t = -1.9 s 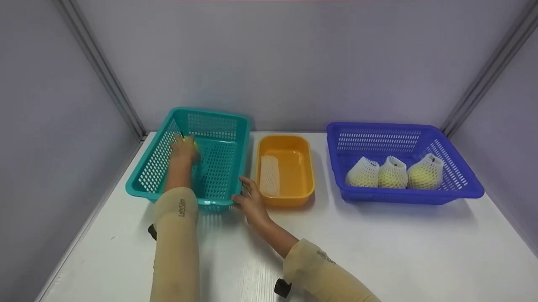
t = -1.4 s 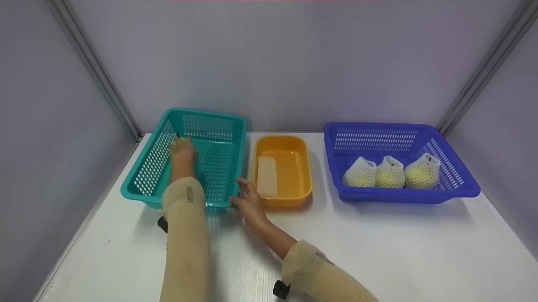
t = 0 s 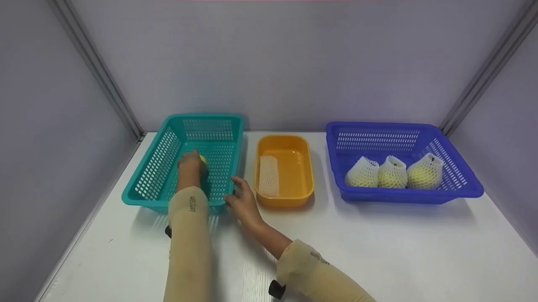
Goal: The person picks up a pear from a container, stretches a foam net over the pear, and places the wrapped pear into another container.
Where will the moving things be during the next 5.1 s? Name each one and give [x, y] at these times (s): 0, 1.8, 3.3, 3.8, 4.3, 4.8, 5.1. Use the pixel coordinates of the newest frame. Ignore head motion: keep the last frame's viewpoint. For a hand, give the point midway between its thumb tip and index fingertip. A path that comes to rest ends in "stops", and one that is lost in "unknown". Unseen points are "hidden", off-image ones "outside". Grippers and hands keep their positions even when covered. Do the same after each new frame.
yellow pear: [197, 164] [208, 167] [281, 174] [290, 187] [296, 198] [298, 211] [297, 221]
left hand: [197, 162] [209, 159] [279, 165] [285, 182] [293, 192] [295, 214] [301, 221]
right hand: [227, 186] [231, 184] [283, 178] [291, 188] [298, 197] [298, 210] [296, 220]

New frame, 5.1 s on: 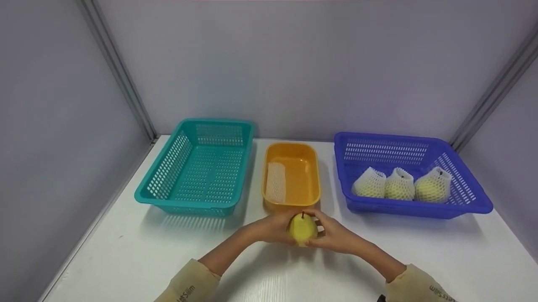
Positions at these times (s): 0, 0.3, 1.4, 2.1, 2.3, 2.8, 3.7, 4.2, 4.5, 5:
white foam net sleeve: [276, 182] [276, 182] [276, 182] [276, 182] [276, 182] [276, 182] [276, 182] [276, 182] [278, 181] [282, 173]
left hand: [307, 228] [305, 231] [298, 232] [297, 230] [295, 217] [267, 197] stops
right hand: [302, 227] [300, 230] [297, 231] [295, 230] [296, 229] [301, 216] [290, 184] [284, 186] [284, 189] [288, 186]

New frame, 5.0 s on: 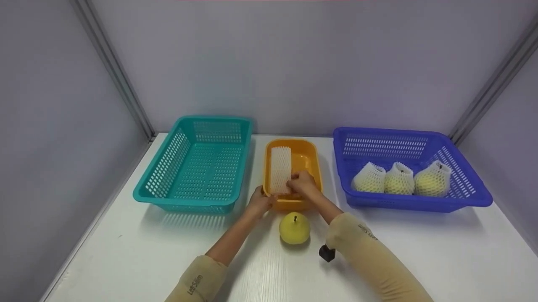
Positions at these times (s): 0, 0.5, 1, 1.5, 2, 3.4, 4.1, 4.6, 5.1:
white foam net sleeve: [281, 169] [289, 157] [302, 157] [305, 166] [306, 183] [301, 198] [296, 216] [296, 226] [295, 226]
left hand: [271, 191] [267, 191] [269, 188] [285, 191] [282, 185] [286, 188] [281, 207] [280, 214] [281, 217]
right hand: [288, 183] [294, 172] [306, 173] [306, 181] [303, 188] [317, 184] [310, 210] [309, 221] [307, 223]

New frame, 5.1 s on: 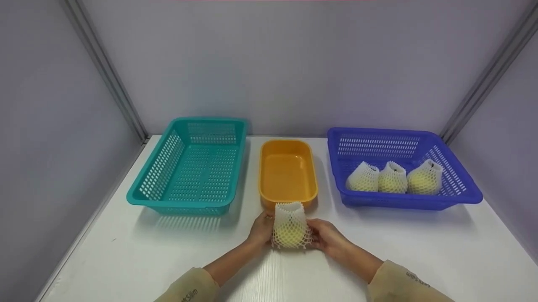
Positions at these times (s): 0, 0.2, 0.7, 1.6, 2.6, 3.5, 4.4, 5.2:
yellow pear: [291, 232] [291, 232] [291, 232] [292, 229] [295, 209] [296, 187] [302, 196] [301, 199]
white foam net sleeve: [291, 226] [291, 227] [291, 224] [292, 225] [295, 207] [295, 188] [302, 197] [301, 199]
left hand: [277, 218] [276, 218] [275, 223] [288, 229] [289, 213] [287, 187] [293, 202] [293, 198]
right hand: [303, 223] [301, 224] [309, 220] [298, 226] [301, 213] [311, 189] [317, 190] [315, 195]

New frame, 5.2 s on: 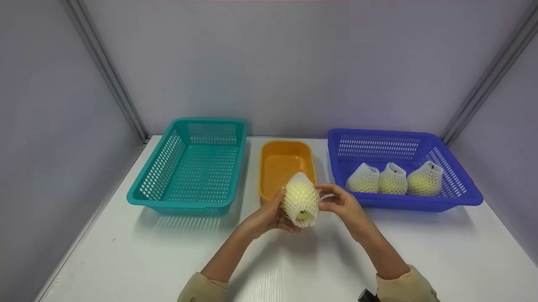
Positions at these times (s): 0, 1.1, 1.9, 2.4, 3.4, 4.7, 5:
yellow pear: [301, 200] [310, 200] [331, 187] [361, 169] [375, 153] [350, 150] [350, 157]
white foam net sleeve: [301, 200] [309, 199] [331, 186] [362, 169] [377, 153] [351, 148] [350, 154]
left hand: [293, 199] [295, 200] [305, 188] [331, 184] [344, 186] stops
right hand: [315, 196] [313, 198] [335, 185] [366, 169] [377, 151] [352, 149] [352, 155]

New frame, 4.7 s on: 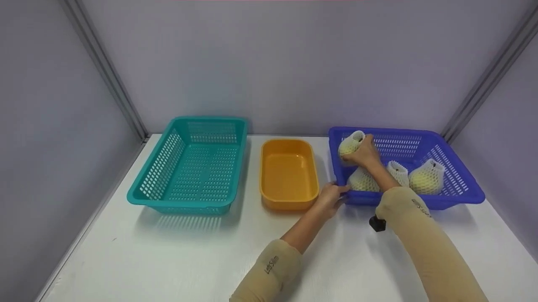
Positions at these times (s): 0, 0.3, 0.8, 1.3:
yellow pear: [351, 148] [351, 155] [352, 160] [352, 161]
white foam net sleeve: [352, 146] [351, 152] [352, 158] [352, 159]

